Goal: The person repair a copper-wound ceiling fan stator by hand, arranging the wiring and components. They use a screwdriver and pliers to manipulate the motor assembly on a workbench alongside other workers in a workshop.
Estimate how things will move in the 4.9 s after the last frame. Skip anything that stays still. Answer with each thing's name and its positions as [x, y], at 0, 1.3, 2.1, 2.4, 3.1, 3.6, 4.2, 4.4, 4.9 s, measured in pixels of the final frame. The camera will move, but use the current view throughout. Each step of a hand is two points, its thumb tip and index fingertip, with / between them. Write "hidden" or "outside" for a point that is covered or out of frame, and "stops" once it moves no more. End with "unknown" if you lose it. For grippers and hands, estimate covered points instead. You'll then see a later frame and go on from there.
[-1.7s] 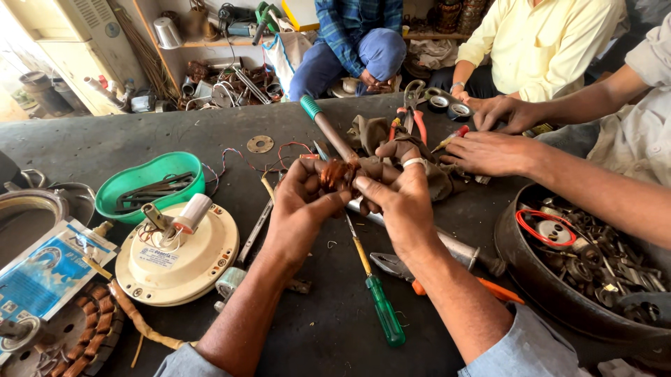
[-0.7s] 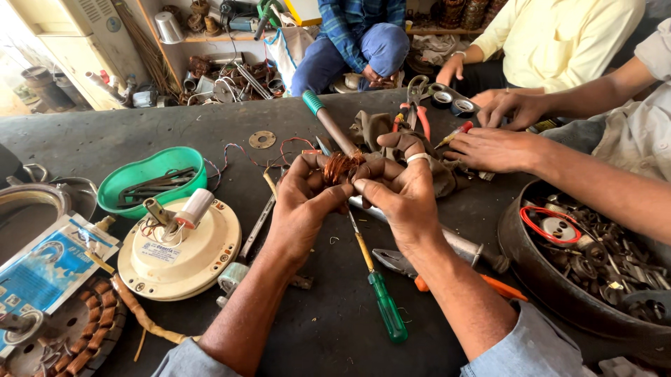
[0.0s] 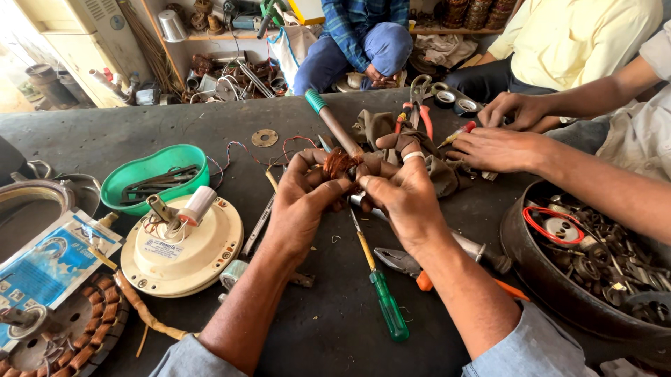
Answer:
left hand: [343, 180]/[331, 160] [344, 177]/[327, 150] [334, 182]/[320, 155] [337, 185]/[323, 155] [337, 184]/[325, 158] [341, 184]/[326, 150] [333, 184]/[325, 153] stops
right hand: [367, 180]/[382, 144] [356, 185]/[378, 145] [352, 181]/[368, 146] [351, 180]/[363, 149] [357, 180]/[368, 151] [370, 167]/[380, 144] [365, 170]/[374, 146] stops

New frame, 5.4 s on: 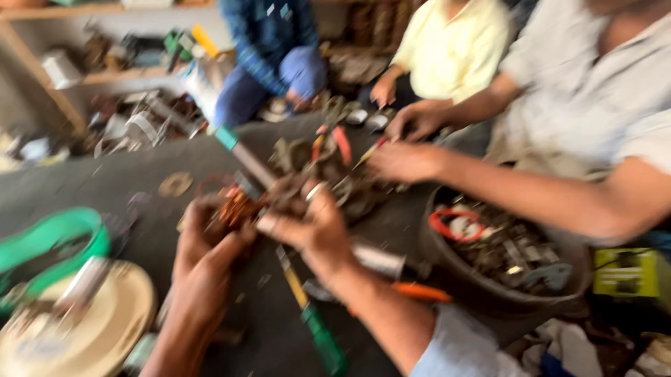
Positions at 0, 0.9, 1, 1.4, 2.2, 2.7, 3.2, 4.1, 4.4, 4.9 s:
copper wire coil bundle: [236, 208] [245, 213] [244, 215] [251, 211] [252, 214] stops
left hand: [241, 236]/[230, 203] [251, 235]/[236, 206] [251, 234]/[236, 207] [258, 232]/[241, 201] [263, 234]/[241, 204] [272, 241]/[250, 207] [259, 242]/[245, 206] [258, 236]/[246, 205] [258, 239]/[247, 206] [254, 241]/[241, 206]
right hand: [270, 223]/[280, 192] [270, 230]/[276, 197] [273, 231]/[276, 198] [289, 215]/[283, 189] [284, 217]/[281, 191] [280, 212]/[284, 189] [284, 212]/[286, 190] [285, 211]/[289, 189] [279, 216]/[288, 188] [275, 233]/[286, 185]

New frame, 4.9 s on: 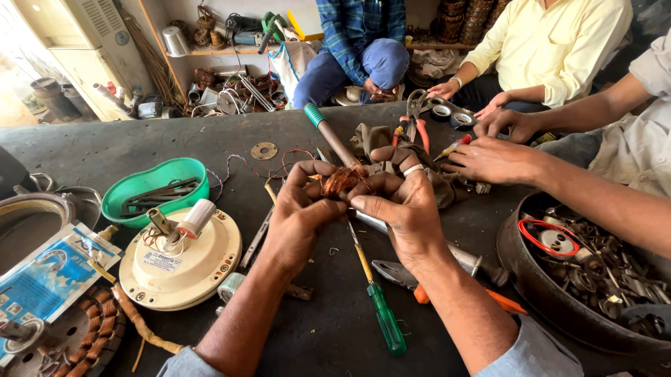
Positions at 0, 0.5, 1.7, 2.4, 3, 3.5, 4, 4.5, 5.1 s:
left hand: [337, 206]/[329, 170] [331, 202]/[327, 174] [331, 179]/[353, 181] [331, 182]/[339, 179] [331, 181]/[330, 180] [325, 177]/[327, 179] [316, 174]/[326, 175] [315, 173]/[324, 172] [342, 196]/[324, 166]
right hand: [360, 201]/[375, 156] [356, 210]/[374, 154] [366, 185]/[382, 157] [371, 183]/[373, 163] [370, 183]/[372, 165] [368, 183]/[372, 162] [373, 182]/[370, 162] [368, 188]/[371, 160] [364, 190]/[374, 158]

